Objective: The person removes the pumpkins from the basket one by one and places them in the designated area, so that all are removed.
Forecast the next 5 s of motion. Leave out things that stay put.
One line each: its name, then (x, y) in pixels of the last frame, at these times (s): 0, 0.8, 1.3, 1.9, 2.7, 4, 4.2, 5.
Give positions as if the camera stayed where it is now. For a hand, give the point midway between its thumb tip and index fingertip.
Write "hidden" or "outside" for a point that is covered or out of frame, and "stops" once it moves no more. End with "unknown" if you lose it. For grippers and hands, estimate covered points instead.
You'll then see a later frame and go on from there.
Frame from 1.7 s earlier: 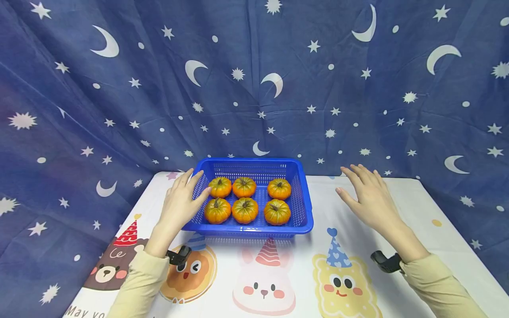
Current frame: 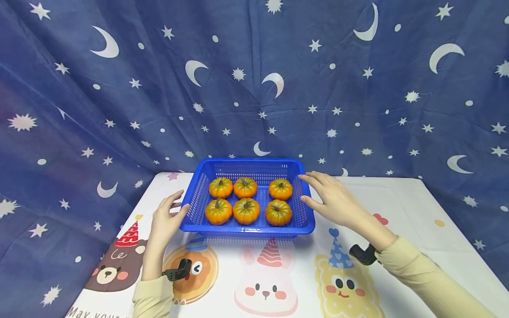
small orange pumpkin: (278, 213) (278, 213) (277, 212) (276, 213) (276, 214) (274, 201) (275, 199) (296, 186)
right hand: (299, 187) (280, 201) (273, 208) (272, 211) (273, 215) (271, 203) (271, 201) (293, 187)

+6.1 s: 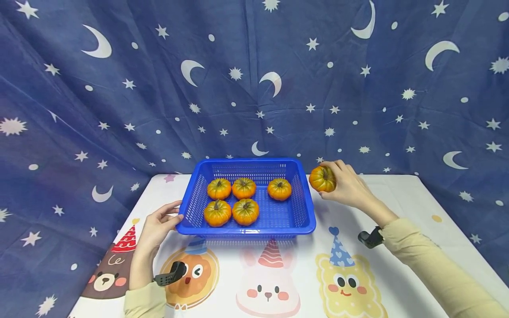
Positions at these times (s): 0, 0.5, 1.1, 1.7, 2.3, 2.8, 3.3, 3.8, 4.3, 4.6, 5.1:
small orange pumpkin: (323, 179) (326, 183) (325, 190) (323, 193) stops
right hand: (319, 180) (323, 184) (323, 189) (321, 191) (320, 189) (323, 190) (327, 188) (329, 184) (322, 180) (314, 179) (300, 173)

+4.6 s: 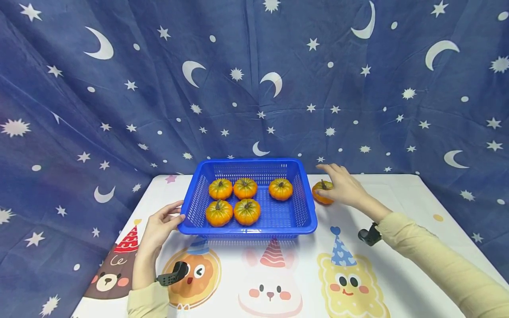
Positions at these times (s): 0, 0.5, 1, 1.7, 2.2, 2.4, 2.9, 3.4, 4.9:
right hand: (315, 179) (301, 173) (283, 179) (260, 190) (248, 195) (245, 198) (240, 203) (240, 207) (246, 211)

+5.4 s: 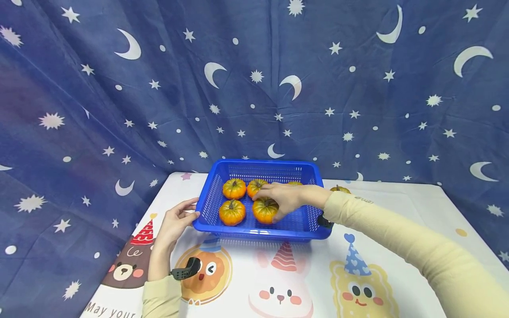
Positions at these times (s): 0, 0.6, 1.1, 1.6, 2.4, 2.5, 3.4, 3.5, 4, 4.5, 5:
small orange pumpkin: (266, 210) (278, 208) (297, 204) (320, 200) (349, 197) (352, 197) (366, 193) (367, 194) (367, 198) stops
right hand: (261, 211) (273, 210) (291, 205) (314, 201) (343, 199) (346, 198) (361, 193) (362, 193) (363, 197) stops

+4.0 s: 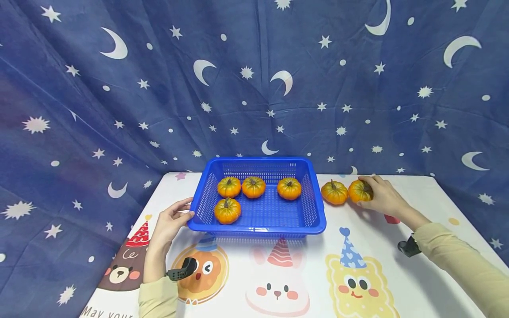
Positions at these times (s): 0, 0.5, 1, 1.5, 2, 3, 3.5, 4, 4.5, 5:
right hand: (358, 190) (357, 193) (358, 194) (358, 192) (358, 189) (339, 181) (327, 177) (310, 175) (292, 173) (274, 175)

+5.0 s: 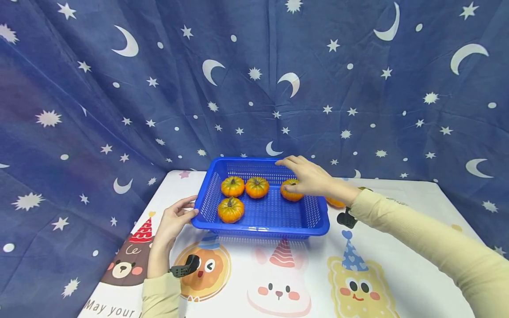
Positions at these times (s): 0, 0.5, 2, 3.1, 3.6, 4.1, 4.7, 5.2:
small orange pumpkin: (231, 210) (231, 210) (231, 210) (232, 212) (237, 209) (243, 207) (255, 198) (270, 195)
right hand: (278, 175) (259, 180) (228, 209) (230, 212) (235, 209) (241, 207) (252, 199) (266, 195)

